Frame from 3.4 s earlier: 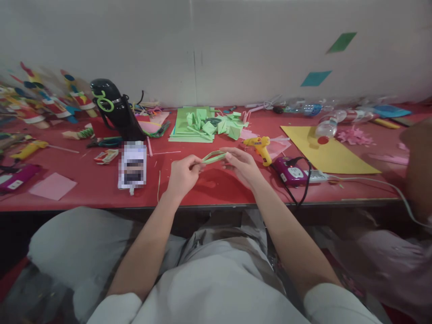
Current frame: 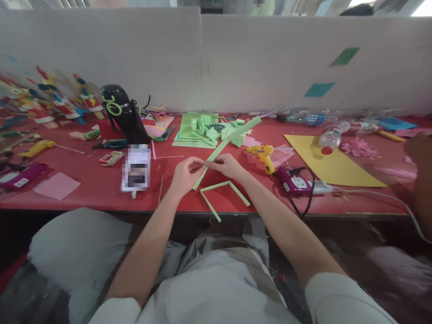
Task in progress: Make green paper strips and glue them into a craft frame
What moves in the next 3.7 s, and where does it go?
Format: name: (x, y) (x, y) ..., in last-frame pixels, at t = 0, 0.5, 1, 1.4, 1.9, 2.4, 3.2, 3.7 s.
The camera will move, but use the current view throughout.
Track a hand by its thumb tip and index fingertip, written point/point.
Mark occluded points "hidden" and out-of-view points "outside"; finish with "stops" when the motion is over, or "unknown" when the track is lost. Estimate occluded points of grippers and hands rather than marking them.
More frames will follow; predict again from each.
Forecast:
green paper strip: (223, 145) (197, 140) (216, 154) (217, 152) (216, 154) (215, 155) (210, 154) (209, 155)
left hand: (203, 167)/(203, 164) (197, 164)/(195, 161) (201, 168)/(202, 165) (193, 163)/(195, 155) (197, 160)/(194, 159) (197, 160)/(193, 159) stops
right hand: (205, 165)/(210, 170) (214, 152)/(219, 163) (216, 149)/(220, 154) (217, 150)/(220, 155) (212, 156)/(213, 161) (214, 153)/(213, 158) (218, 148)/(217, 152) (218, 150)/(216, 149)

